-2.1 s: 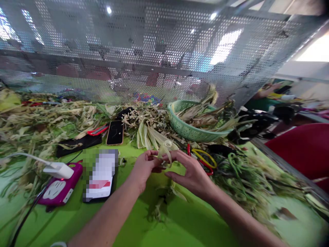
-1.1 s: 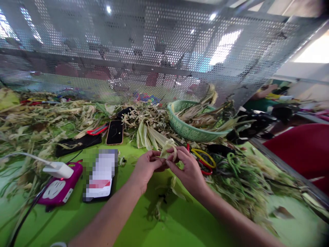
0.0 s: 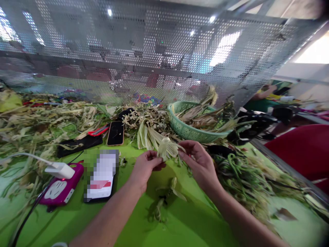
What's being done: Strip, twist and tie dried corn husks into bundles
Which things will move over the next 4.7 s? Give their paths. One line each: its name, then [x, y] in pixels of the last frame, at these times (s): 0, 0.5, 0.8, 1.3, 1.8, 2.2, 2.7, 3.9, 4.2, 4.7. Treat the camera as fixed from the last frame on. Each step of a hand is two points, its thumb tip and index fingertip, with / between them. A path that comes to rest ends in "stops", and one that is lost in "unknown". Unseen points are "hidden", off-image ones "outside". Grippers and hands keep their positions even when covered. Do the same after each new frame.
left hand: [164, 158]/[160, 155] [164, 159]/[159, 156] [166, 159]/[163, 158] [168, 159]/[165, 159] [171, 162]/[167, 159] [166, 160]/[162, 159] [166, 162]/[163, 161] [169, 158]/[165, 161] [172, 162]/[166, 162] [168, 158]/[162, 159]
right hand: [180, 153]/[180, 145] [170, 162]/[166, 161] [171, 161]/[168, 161] [171, 160]/[171, 161] [172, 160]/[173, 160] [170, 161]/[168, 160] [170, 162]/[168, 161] [169, 162]/[172, 163] [171, 161]/[173, 161] [171, 161]/[169, 160]

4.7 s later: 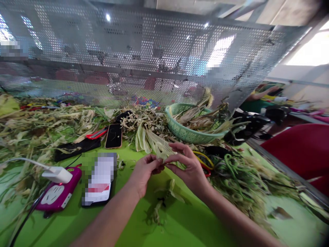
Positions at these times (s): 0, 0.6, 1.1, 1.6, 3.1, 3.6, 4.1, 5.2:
pale corn husk strip: [163, 154] [164, 156] [165, 157] [167, 160] [167, 155] [171, 159] [169, 158] [164, 161]
left hand: [165, 159]/[159, 161] [165, 163]/[161, 161] [168, 163]/[165, 162] [171, 166]/[168, 166] [169, 163]/[168, 164] [168, 162]/[166, 163] [169, 161]/[166, 162] [167, 162]/[164, 162]
right hand: [169, 163]/[166, 162] [168, 162]/[168, 164] [171, 159]/[171, 159] [170, 161]/[172, 164] [170, 160]/[172, 160] [169, 161]/[171, 161] [173, 157]/[175, 160] [168, 163]/[170, 167]

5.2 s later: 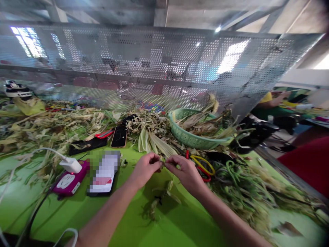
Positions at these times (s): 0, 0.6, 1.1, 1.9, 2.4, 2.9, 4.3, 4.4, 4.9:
pale corn husk strip: [162, 161] [154, 158] [144, 149] [143, 146] [144, 148] [147, 151] [153, 153] stops
red-handled scissors: [197, 171] [197, 171] [191, 161] [182, 180] [163, 172] [160, 171] [181, 176] stops
left hand: [164, 162]/[162, 162] [155, 154]/[153, 157] [148, 148]/[146, 150] [146, 145]/[143, 148] [147, 146]/[146, 149] [149, 147]/[148, 152] [152, 151]/[152, 152] stops
right hand: [166, 163]/[168, 167] [193, 145]/[192, 148] [200, 167]/[195, 156] [178, 180]/[176, 159] [163, 173]/[163, 165] [160, 170]/[160, 166] [157, 152]/[157, 155] [158, 153]/[159, 155] [156, 149]/[157, 149]

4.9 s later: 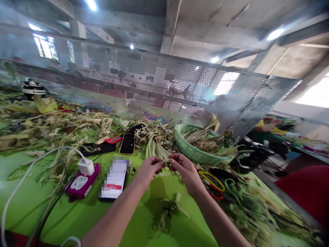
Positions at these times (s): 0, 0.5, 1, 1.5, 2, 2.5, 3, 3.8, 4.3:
pale corn husk strip: [167, 162] [168, 162] [165, 163] [187, 158] [185, 169] [183, 172] [178, 174] stops
knotted corn husk bundle: [172, 209] [172, 209] [172, 209] [172, 207] [175, 188] [172, 178] [174, 179] stops
left hand: [167, 162]/[164, 163] [169, 163]/[166, 163] [167, 163]/[165, 163] [172, 198]/[171, 192] [172, 188]/[173, 184] [172, 179]/[173, 175] [175, 180]/[176, 174] [181, 179]/[178, 175] [181, 178]/[178, 175]
right hand: [170, 159]/[169, 159] [167, 162]/[170, 165] [165, 162]/[168, 161] [186, 157]/[188, 158] [186, 169]/[187, 170] [184, 174]/[186, 174] [180, 176]/[179, 176] [181, 176]/[178, 174] [182, 178]/[179, 176]

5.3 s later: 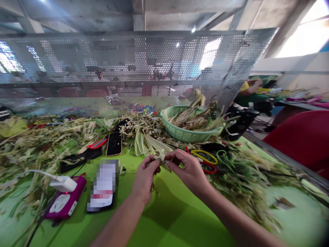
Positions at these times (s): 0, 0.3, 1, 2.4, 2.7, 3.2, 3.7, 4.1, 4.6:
knotted corn husk bundle: [157, 166] [157, 166] [158, 166] [162, 175] stops
left hand: [161, 160]/[160, 160] [162, 159]/[160, 158] [163, 160]/[161, 158] [163, 158]/[161, 157] [164, 159]/[163, 159] [163, 161]/[163, 160] [167, 162]/[167, 162] [161, 158]/[161, 159] [164, 160]/[163, 162]

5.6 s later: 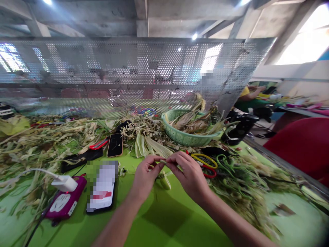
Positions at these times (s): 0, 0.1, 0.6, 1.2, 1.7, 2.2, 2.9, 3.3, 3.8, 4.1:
pale corn husk strip: [162, 161] [162, 161] [161, 161] [160, 162] [166, 162] [170, 159] [166, 161] stops
knotted corn husk bundle: [162, 178] [162, 178] [162, 178] [162, 178] [162, 178] [164, 179] [161, 169] stops
left hand: [165, 162]/[165, 159] [164, 161]/[165, 163] [163, 162]/[162, 164] [164, 164]/[163, 168] [163, 166]/[165, 163] [162, 178]/[165, 174] [161, 169]/[164, 163] [164, 168]/[165, 162] stops
right hand: [168, 162]/[167, 165] [168, 163]/[168, 164] [168, 162]/[165, 161] [166, 166]/[162, 164] [170, 161]/[169, 161] [170, 160]/[171, 159] [168, 163]/[168, 163] [169, 164]/[166, 163] [168, 165]/[166, 164] [167, 165]/[164, 165]

